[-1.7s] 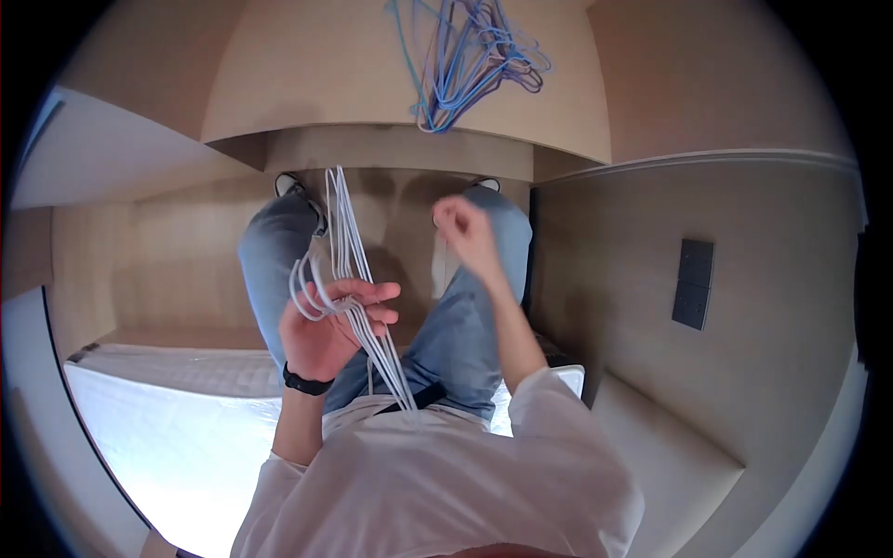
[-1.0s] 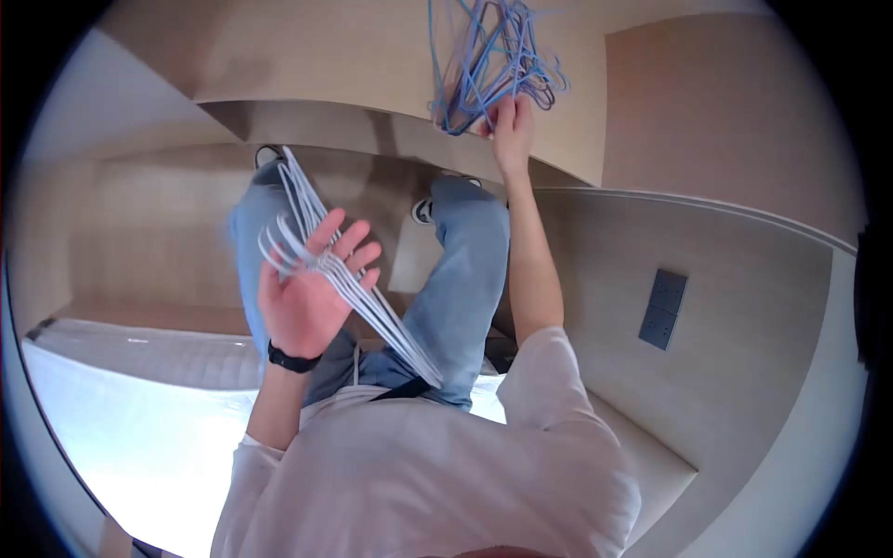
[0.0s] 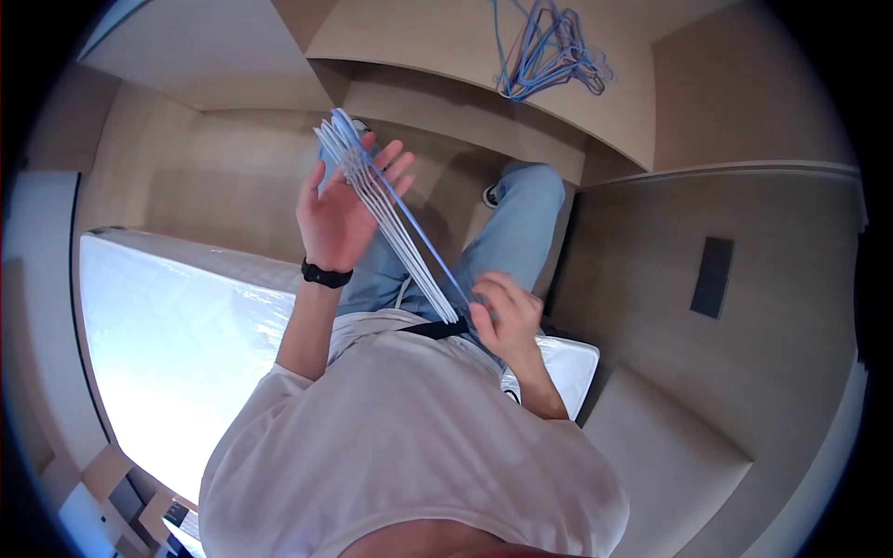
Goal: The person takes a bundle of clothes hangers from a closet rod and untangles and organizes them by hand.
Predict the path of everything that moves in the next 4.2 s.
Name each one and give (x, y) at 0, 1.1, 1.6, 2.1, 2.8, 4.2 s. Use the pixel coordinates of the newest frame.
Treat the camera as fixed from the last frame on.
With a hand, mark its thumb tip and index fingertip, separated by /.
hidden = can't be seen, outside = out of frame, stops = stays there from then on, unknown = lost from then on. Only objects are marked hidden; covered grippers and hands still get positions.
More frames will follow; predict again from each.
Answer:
bundle of white hangers: (385, 218) (359, 234) (367, 242) (386, 238) (431, 245) (375, 155)
light blue hanger: (395, 204) (350, 194) (372, 221) (396, 207) (437, 235) (395, 140)
left hand: (317, 159)/(373, 137) (338, 198)/(381, 183) (343, 208)/(392, 192) (371, 202)/(424, 190) (397, 198)/(446, 194) (359, 143)/(390, 141)
right hand: (475, 299)/(482, 296) outside/(312, 553) outside/(268, 556) outside (496, 502)/(503, 482) (543, 79)/(549, 83)

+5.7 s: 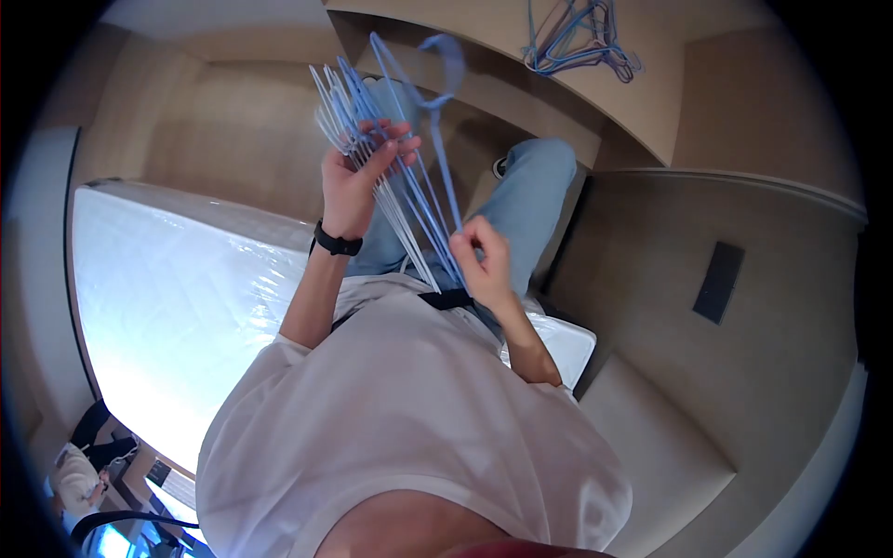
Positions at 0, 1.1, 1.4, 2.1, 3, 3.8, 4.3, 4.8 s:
bundle of white hangers: (371, 176) (382, 161) (395, 165) (389, 186) (388, 191) (374, 210) (373, 172) (407, 163)
light blue hanger: (393, 174) (408, 170) (423, 164) (409, 192) (413, 180) (405, 193) (394, 170) (427, 161)
light blue hanger: (426, 139) (413, 167) (430, 161) hidden hidden hidden hidden hidden
light blue hanger: hidden hidden (583, 41) (583, 41) (589, 46) (597, 48) (615, 32) (432, 156)
left hand: (387, 144)/(386, 122) (404, 154)/(414, 134) (413, 160)/(425, 137) (379, 165)/(388, 151) (372, 159)/(388, 149) (353, 182)/(371, 161) (370, 160)/(371, 116) (424, 139)/(420, 78)
right hand: (454, 235)/(467, 246) (420, 245)/(409, 220) (396, 250)/(385, 242) (486, 180)/(483, 173) (563, 65)/(568, 78) (614, 48)/(601, 47) (608, 78)/(594, 75) (448, 249)/(456, 237)

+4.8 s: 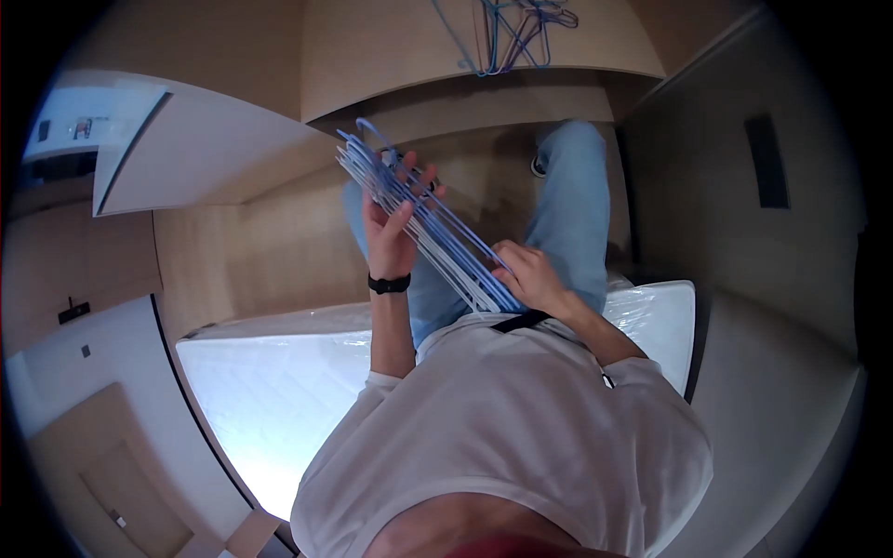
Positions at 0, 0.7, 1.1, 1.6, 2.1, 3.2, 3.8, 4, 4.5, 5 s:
bundle of white hangers: (412, 226) (399, 194) (429, 211) (427, 216) (424, 229) (417, 239) (392, 251) (387, 236) (434, 248) (421, 237)
light blue hanger: (426, 216) (417, 184) (454, 214) (453, 228) (452, 234) (452, 197) (448, 210) (447, 186) (463, 189) (456, 218)
light blue hanger: (435, 206) (426, 177) (461, 208) hidden hidden hidden hidden hidden hidden hidden
left hand: (409, 203)/(383, 155) (442, 200)/(396, 148) (439, 217)/(438, 190) (415, 197)/(430, 166) (401, 197)/(414, 168) (411, 226)/(419, 215) (404, 236)/(406, 229) (415, 225)/(415, 210) (406, 274)/(374, 202) (456, 235)/(447, 192)
right hand: (494, 274)/(497, 260) (463, 272)/(466, 241) (470, 273)/(465, 273) (471, 280)/(466, 277) (472, 261)/(456, 271) (472, 274)/(470, 266) (498, 268)/(490, 260) (507, 258)/(504, 252) (501, 256)/(497, 248) (504, 272)/(500, 260)

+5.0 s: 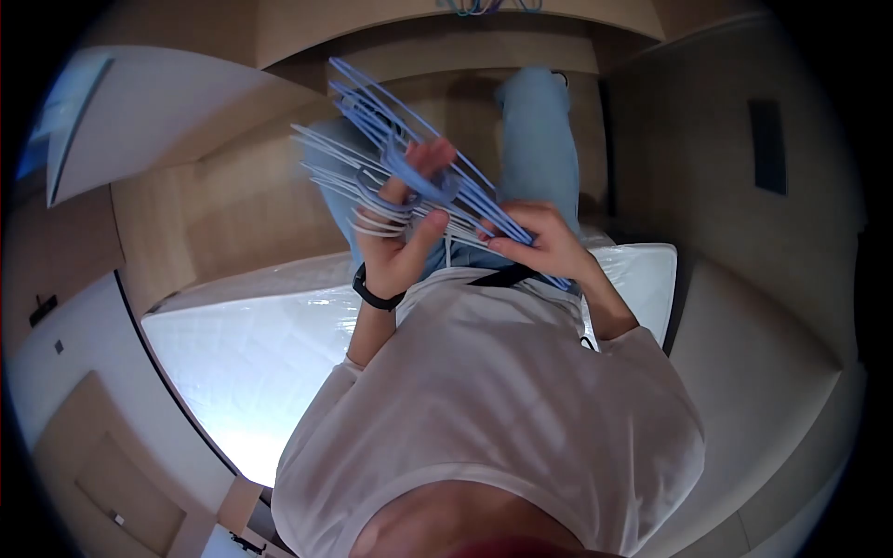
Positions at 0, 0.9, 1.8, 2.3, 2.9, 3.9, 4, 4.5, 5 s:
bundle of white hangers: (398, 209) (430, 261) (412, 249) (321, 221) (347, 237) (325, 281) (324, 296) (419, 190) (381, 162)
light blue hanger: (440, 181) (428, 234) (411, 214) (329, 192) (343, 206) (305, 257) (299, 265) (409, 165) (384, 142)
bright blue hanger: outside outside outside outside outside (363, 199) (348, 244) (411, 117) (381, 67)
left hand: (441, 207)/(432, 153) (505, 294)/(476, 159) (456, 212)/(458, 242) (435, 234)/(429, 197) (384, 228)/(318, 139) (401, 212)/(332, 152) (413, 235)/(359, 155) (350, 239)/(348, 198) (380, 208)/(383, 170)
right hand: (492, 244)/(488, 229) (464, 268)/(457, 255) (504, 196)/(492, 185) (547, 6)/(545, 10) (526, 74)/(534, 76) (535, 188)/(526, 191) (540, 183)/(527, 182) (536, 60)/(534, 55) outside

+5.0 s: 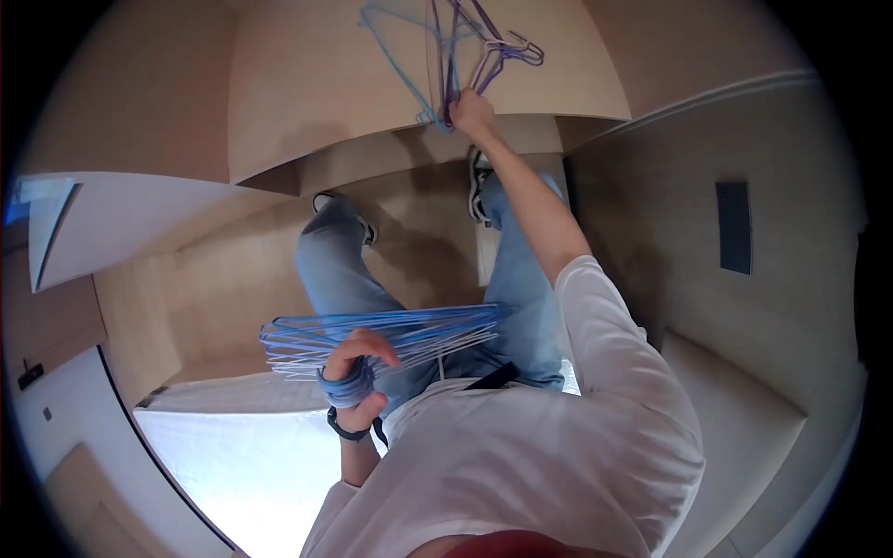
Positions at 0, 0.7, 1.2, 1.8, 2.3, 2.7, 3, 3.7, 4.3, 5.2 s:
bundle of white hangers: (380, 352) (377, 438) (382, 473) (375, 420) (348, 300) (341, 345) (361, 413) (365, 441) (406, 464) (422, 362)
light blue hanger: (380, 332) (365, 420) (369, 462) (372, 402) (338, 279) (334, 323) (353, 393) (360, 426) (400, 451) (423, 345)
bright blue hanger: (382, 319) (359, 460) (356, 516) (354, 457) (314, 265) (312, 317) (346, 422) (357, 453) (400, 468) (457, 334)
teal hanger: (412, 59) (353, 384) (351, 515) (356, 427) (312, 251) (317, 306) (345, 405) (350, 445) (398, 477) (445, 322)
pink hangers: (466, 56) (466, 56) (466, 56) (466, 56) (466, 72) (464, 72) (459, 93) (393, 319) (426, 335) (417, 313)
purple hanger: (469, 53) (469, 53) (469, 53) (469, 53) (469, 53) (469, 53) (469, 53) (469, 53) (469, 53) (452, 77)
left hand: (387, 398)/(381, 355) (416, 412)/(350, 355) (416, 457)/(377, 407) (396, 441)/(368, 356) (298, 354)/(322, 299) (349, 387)/(329, 327) (353, 408)/(317, 339) (384, 393)/(335, 348) (421, 469)/(364, 380) (441, 405)/(417, 354)
right hand: (453, 100)/(465, 98) (482, 337)/(472, 332) (487, 351)/(478, 336) (470, 266)/(469, 252) (444, 112)/(461, 111) (465, 120)/(468, 125) (482, 163)/(479, 159) (503, 349)/(490, 342) (542, 338)/(524, 301) (465, 137)/(461, 142)

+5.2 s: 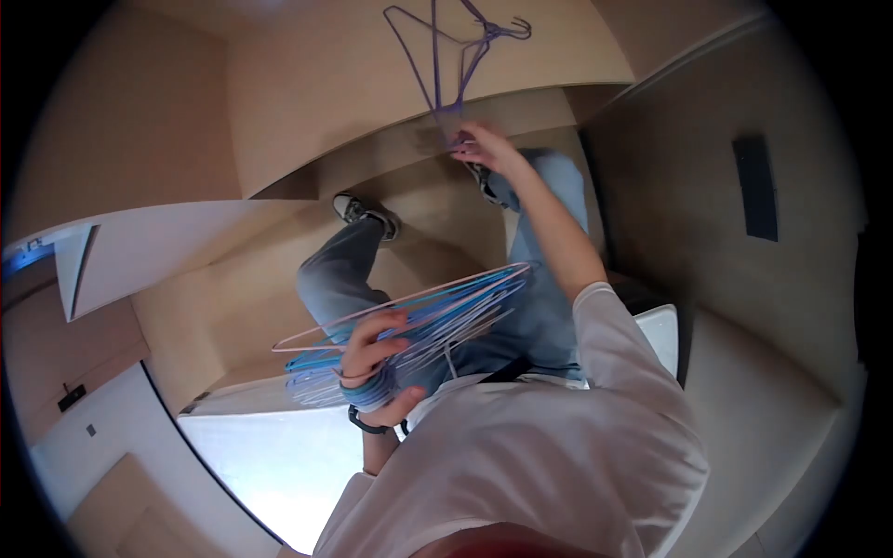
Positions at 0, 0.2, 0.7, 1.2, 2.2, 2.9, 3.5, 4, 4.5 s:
bundle of white hangers: (405, 352) (405, 335) (361, 432) (374, 436) hidden (401, 456) (407, 448) (397, 444) (389, 435)
light blue hanger: (405, 335) (404, 318) (352, 418) (366, 423) hidden (404, 440) (403, 434) (399, 433) (387, 420)
bright blue hanger: (405, 324) (404, 309) (349, 409) (360, 415) hidden (404, 430) (402, 425) (397, 424) (387, 412)
teal hanger: (405, 312) (401, 300) (346, 404) (356, 410) hidden (403, 425) (400, 421) (397, 420) (387, 408)
pink hangers: (399, 304) (378, 290) (303, 463) (311, 479) hidden (388, 512) (370, 490) (365, 494) (343, 468)
purple hanger: (435, 67) (428, 64) (401, 146) (423, 339) hidden (404, 455) (387, 441) (382, 449) (360, 442)
left hand: (424, 393)/(400, 344) (392, 395)/(376, 342) (397, 388)/(332, 344) (411, 410)/(384, 384) (444, 428)/(434, 398) (438, 440)/(438, 421) (466, 438)/(463, 412) (458, 443)/(450, 425) (448, 443)/(440, 426)
right hand: (461, 124)/(459, 130) (443, 127)/(435, 127) (509, 189)/(501, 197) (530, 332)/(515, 330) unknown

